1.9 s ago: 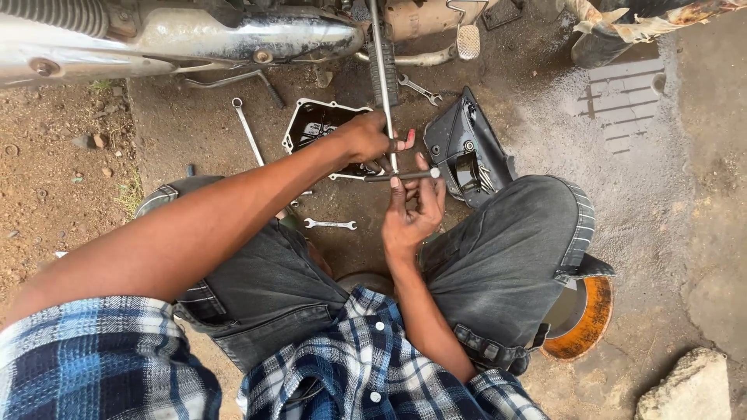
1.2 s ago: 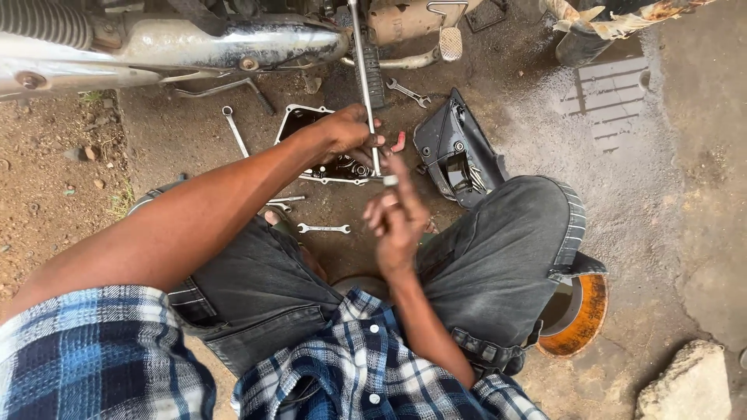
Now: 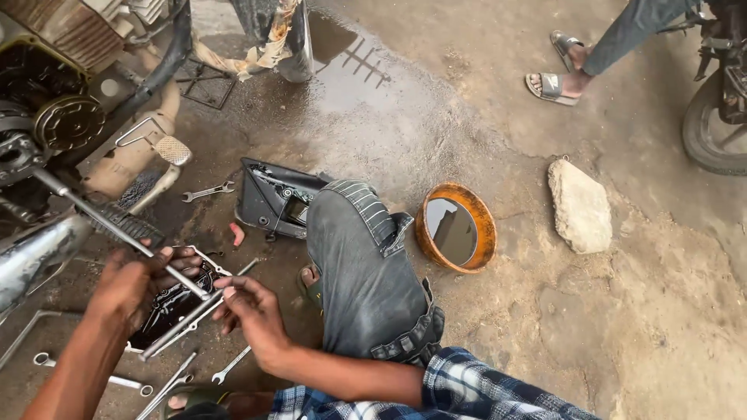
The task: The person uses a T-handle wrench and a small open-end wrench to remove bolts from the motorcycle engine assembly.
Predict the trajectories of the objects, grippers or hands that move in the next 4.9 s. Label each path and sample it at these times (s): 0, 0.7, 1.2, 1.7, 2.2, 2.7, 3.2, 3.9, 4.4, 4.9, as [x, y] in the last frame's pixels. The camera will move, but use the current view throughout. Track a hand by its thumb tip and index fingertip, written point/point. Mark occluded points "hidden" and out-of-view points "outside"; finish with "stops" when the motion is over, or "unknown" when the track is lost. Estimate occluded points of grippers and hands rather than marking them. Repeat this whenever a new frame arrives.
metal T-handle wrench: [142, 249] [140, 241] [140, 245] [143, 240] [145, 241] [149, 247] [144, 244] [149, 228] [164, 227] [164, 215]
left hand: [169, 253]/[161, 244] [146, 232]/[149, 230] [154, 243]/[152, 239] [166, 247]/[159, 237] [147, 235]/[139, 226] [137, 224]/[126, 219] [138, 222]/[126, 217] [171, 228]/[163, 224] [170, 221]/[167, 211] [166, 210]/[160, 199]
right hand: [226, 293]/[218, 284] [218, 278]/[219, 268] [209, 286]/[210, 274] [180, 381]/[185, 391] [193, 347]/[196, 368] [196, 330]/[196, 359] [214, 279]/[200, 296] outside [205, 382]/[194, 380] [206, 366]/[199, 369]

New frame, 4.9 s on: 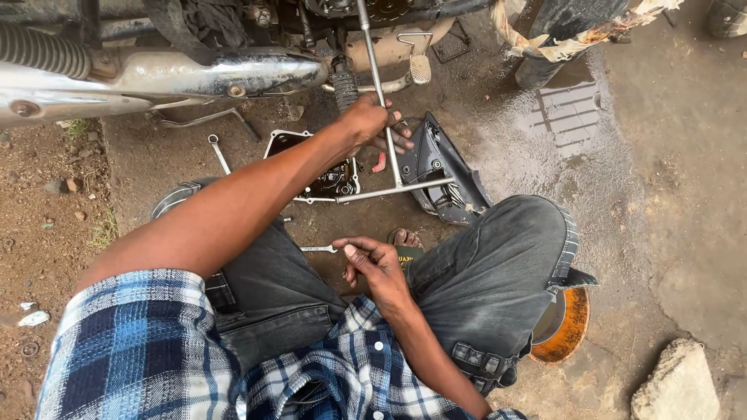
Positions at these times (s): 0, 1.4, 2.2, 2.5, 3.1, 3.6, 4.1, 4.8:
metal T-handle wrench: [385, 117] [387, 92] [381, 126] [375, 143] [375, 129] [377, 131] [388, 110] [372, 127]
left hand: [392, 114]/[390, 102] [407, 115]/[405, 106] [389, 113]/[388, 104] [379, 123]/[377, 117] [371, 105]/[377, 98] [389, 142]/[387, 140] [392, 113]/[390, 109] [373, 107]/[372, 100]
right hand: [346, 248]/[336, 245] [336, 273]/[330, 261] [378, 241]/[364, 233] [371, 238]/[357, 236] [410, 180]/[394, 196] [400, 171]/[402, 166] [345, 240]/[334, 252] [354, 233]/[340, 240]

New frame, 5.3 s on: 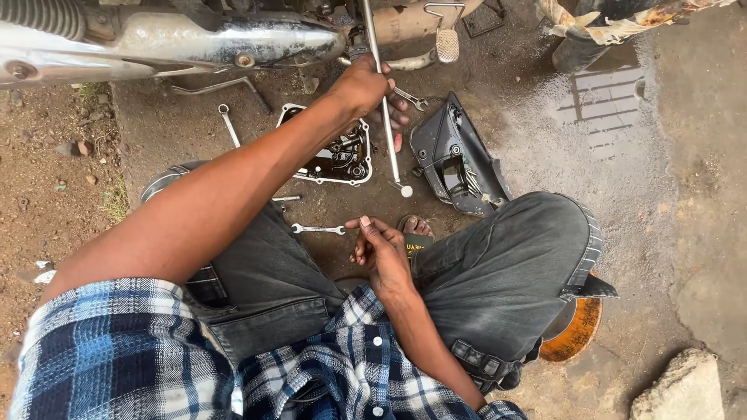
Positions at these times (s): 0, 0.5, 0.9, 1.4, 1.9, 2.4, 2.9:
metal T-handle wrench: [385, 110] [391, 106] [390, 109] [411, 100] [385, 111] [382, 111] [372, 107]
left hand: [385, 78]/[388, 71] [392, 72]/[393, 57] [395, 84]/[396, 76] [410, 98]/[409, 88] [392, 86]/[390, 72] [390, 78]/[387, 66] [385, 39]/[384, 39]
right hand: [363, 221]/[348, 227] [422, 181]/[383, 179] [411, 171]/[410, 166] [354, 224]/[347, 236] [426, 197]/[390, 192] [475, 206]/[432, 173] [353, 233]/[342, 229]

